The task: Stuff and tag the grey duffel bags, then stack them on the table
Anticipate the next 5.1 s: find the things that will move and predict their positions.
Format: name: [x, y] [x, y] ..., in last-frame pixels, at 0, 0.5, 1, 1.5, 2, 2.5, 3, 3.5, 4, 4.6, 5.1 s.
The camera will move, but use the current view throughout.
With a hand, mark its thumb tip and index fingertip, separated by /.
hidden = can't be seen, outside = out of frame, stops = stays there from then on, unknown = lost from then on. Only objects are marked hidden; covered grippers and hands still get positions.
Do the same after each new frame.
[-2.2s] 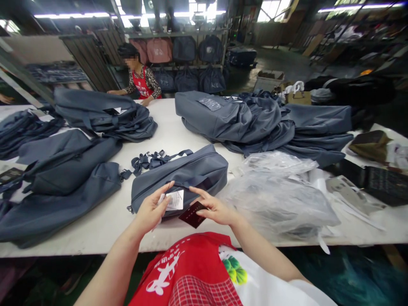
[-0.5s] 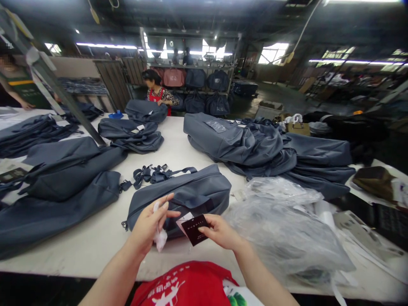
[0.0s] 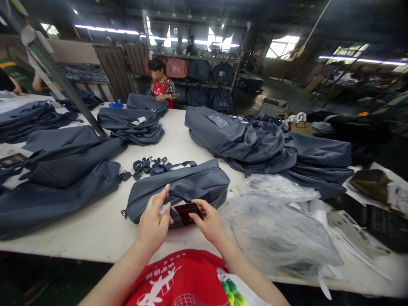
black and white hang tags: [187, 212] [183, 214] [184, 207] [186, 203] [180, 212] [174, 214] [134, 254] [137, 248] [140, 243] [138, 241] [147, 233]
small crumpled white plastic packet: [165, 209] [172, 215] [175, 225] [177, 233] [172, 228] [164, 220] [141, 218] [145, 218] hidden hidden hidden
left hand: [171, 204]/[169, 187] [176, 210]/[172, 191] [175, 222]/[172, 199] [176, 227]/[167, 202] [173, 228]/[162, 200] [166, 216]/[155, 191] [143, 217]/[133, 196] [154, 226]/[154, 200] [163, 220]/[166, 209] [162, 213]/[164, 207] [157, 199]/[166, 204]
right hand: [192, 215]/[192, 207] [192, 217]/[185, 217] [187, 226]/[184, 219] [186, 223]/[186, 228] [192, 225]/[183, 207] [176, 220]/[174, 226] [158, 240]/[156, 233] [161, 203]/[155, 196] [163, 205]/[157, 207] [163, 204]/[158, 198] [168, 196]/[170, 202]

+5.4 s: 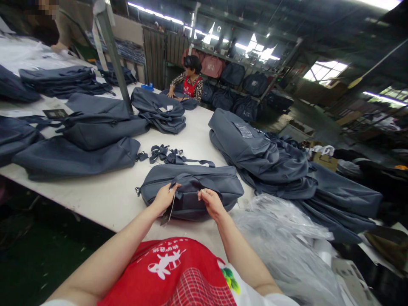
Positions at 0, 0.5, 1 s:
black and white hang tags: [168, 210] [177, 203] [180, 199]
right hand: [202, 190]/[199, 195] [174, 241]/[173, 215] [179, 233]/[175, 213]

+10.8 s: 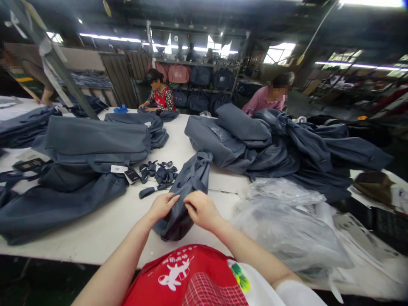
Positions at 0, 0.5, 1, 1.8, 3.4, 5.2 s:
grey duffel bag: [185, 196] [181, 195] [181, 193] [180, 201] [176, 212] [177, 206]
left hand: [179, 196]/[179, 200] [170, 195]/[172, 201] [169, 198]/[171, 203] [188, 194]/[190, 196] [115, 222]/[114, 224] [144, 184]/[150, 185]
right hand: [186, 208]/[183, 206] [201, 189]/[203, 190] unknown

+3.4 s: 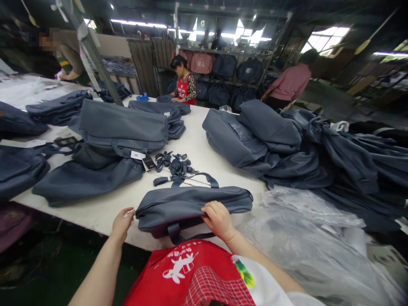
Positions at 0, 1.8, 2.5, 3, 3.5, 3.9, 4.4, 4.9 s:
grey duffel bag: [191, 210] [193, 204] [193, 196] [197, 204] [194, 208] [192, 212] [195, 210] [197, 210]
folded grey shoulder strap: [161, 180] hidden [154, 186] [170, 197] [168, 181] [152, 216] [164, 216] [169, 214]
left hand: [132, 206]/[131, 207] [161, 175]/[166, 176] [154, 184]/[152, 187] [168, 208]/[166, 198] [170, 233]/[170, 237] [158, 230]/[160, 224] [143, 212]/[150, 214] [142, 211]/[145, 210]
right hand: [204, 214]/[204, 212] [173, 206]/[174, 207] [179, 201]/[177, 207] [170, 189]/[164, 197] [163, 187]/[163, 187] [160, 220]/[160, 220] [172, 219]/[170, 220] [176, 217]/[167, 212]

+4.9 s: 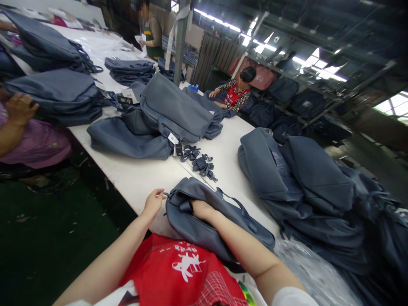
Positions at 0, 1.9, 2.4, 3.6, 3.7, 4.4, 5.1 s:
grey duffel bag: [218, 221] [216, 218] [216, 219] [235, 222] [234, 222] [241, 226] [236, 226]
left hand: [166, 192]/[166, 192] [172, 192]/[173, 192] [171, 195]/[172, 196] [210, 200]/[212, 195] [205, 206]/[204, 207] [244, 231]/[244, 225] [241, 235]/[239, 231]

